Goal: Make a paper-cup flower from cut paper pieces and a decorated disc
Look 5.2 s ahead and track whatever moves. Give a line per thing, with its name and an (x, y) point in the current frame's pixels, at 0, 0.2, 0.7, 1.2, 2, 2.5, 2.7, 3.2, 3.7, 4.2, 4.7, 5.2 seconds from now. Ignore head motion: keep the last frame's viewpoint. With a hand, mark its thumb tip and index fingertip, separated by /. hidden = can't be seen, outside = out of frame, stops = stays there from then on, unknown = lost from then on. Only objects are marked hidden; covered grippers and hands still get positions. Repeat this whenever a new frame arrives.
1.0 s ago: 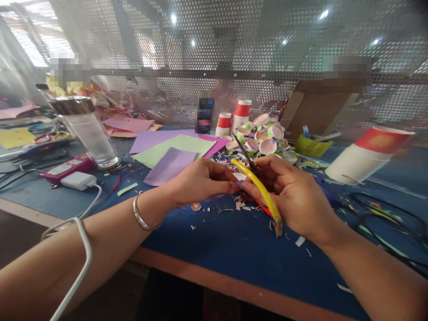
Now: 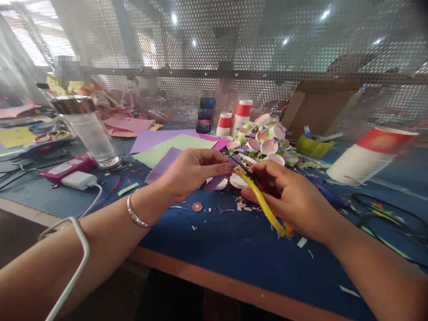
scissors with yellow and red handles: (257, 190) (258, 189) (259, 189) (260, 190) (261, 192) (261, 193) (254, 215) (245, 224) stops
purple paper strips: (218, 178) (218, 178) (218, 178) (218, 180) (215, 177) (211, 170) (211, 168) (220, 178) (233, 204) (249, 212) (250, 254) (221, 256)
left hand: (236, 166)/(233, 172) (235, 167)/(232, 171) (238, 168)/(234, 172) (241, 169)/(234, 172) (234, 171)/(232, 168) (228, 158)/(225, 160) (227, 155)/(222, 158) (237, 167)/(228, 169) (262, 188)/(245, 194) (241, 202)/(262, 194) (242, 239)/(249, 243) (207, 261)/(231, 246)
right hand: (240, 196)/(243, 178) (241, 194)/(243, 177) (242, 194)/(242, 178) (243, 195)/(241, 177) (242, 195)/(238, 184) (242, 197)/(246, 190) (237, 212)/(241, 206) (245, 227)/(237, 217) (252, 182)/(252, 192) (257, 177)/(261, 190) (238, 204)/(243, 214) (252, 196)/(250, 203)

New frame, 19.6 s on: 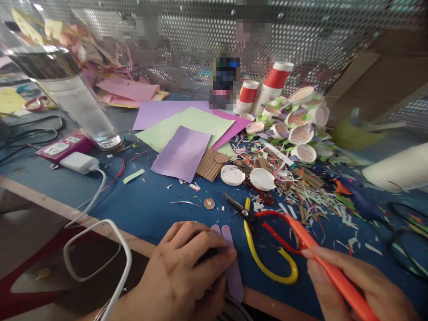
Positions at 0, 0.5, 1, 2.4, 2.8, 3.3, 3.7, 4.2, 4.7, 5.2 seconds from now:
scissors with yellow and red handles: (261, 232) (261, 232) (261, 232) (339, 182) (349, 175) (330, 173) (332, 170) (341, 173) stops
purple paper strips: (231, 262) (228, 251) (227, 235) (344, 139) (335, 165) (295, 183) (285, 185) (291, 190) (294, 185) (297, 186)
orange pen: hidden (337, 258) (350, 269) (362, 275) stops
left hand: (220, 264)/(240, 253) (228, 298)/(254, 289) (232, 277)/(251, 269) (331, 172)/(346, 159) (311, 214)/(327, 208) (308, 192)/(288, 204) (296, 191)/(277, 201) (296, 183)/(283, 201) (301, 212)/(283, 202) (311, 208)/(285, 205)

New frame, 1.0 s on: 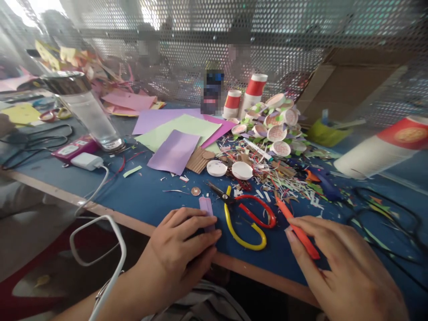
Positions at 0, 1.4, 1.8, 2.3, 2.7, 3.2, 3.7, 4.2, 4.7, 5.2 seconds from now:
scissors with yellow and red handles: (239, 212) (281, 160) (293, 157) (281, 156) (283, 154) (287, 156) (287, 157) (287, 156) (284, 160) (263, 178)
purple paper strips: (207, 212) (263, 126) (277, 149) (255, 167) (250, 171) (254, 174) (256, 171) (256, 170) (237, 146) (236, 135)
left hand: (210, 244)/(225, 235) (255, 146)/(271, 139) (261, 184)/(273, 180) (262, 170)/(250, 181) (256, 172)/(244, 181) (255, 165)/(250, 182) (260, 187)/(250, 183) (264, 181)/(251, 184) (238, 148)/(232, 156) (234, 140)/(229, 149)
right hand: (291, 236)/(289, 223) (275, 142)/(270, 151) (268, 147)/(272, 140) (252, 160)/(266, 148) (256, 159)/(271, 150) (263, 155)/(274, 150) (260, 159)/(274, 150) (260, 157)/(274, 149) (264, 158)/(276, 149) (242, 183)/(247, 166)

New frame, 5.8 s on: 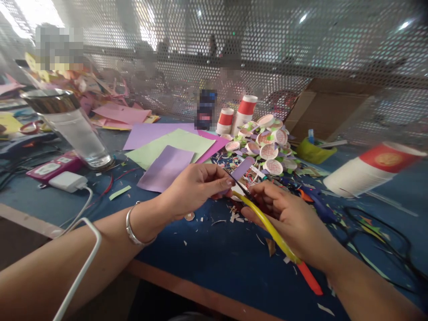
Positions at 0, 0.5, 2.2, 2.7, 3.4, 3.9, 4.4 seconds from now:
scissors with yellow and red handles: (259, 211) (262, 216) hidden (286, 205) stops
purple paper strips: (239, 172) (236, 178) (230, 230) stops
small rounded purple paper pieces: hidden hidden (225, 186) (225, 188) (223, 209) (221, 225) (221, 225)
left hand: (237, 181)/(232, 190) (237, 186)/(231, 194) (242, 226)/(239, 222) (223, 194)/(231, 179) (223, 186)/(227, 185) (218, 209)/(235, 221) (204, 177)/(201, 169)

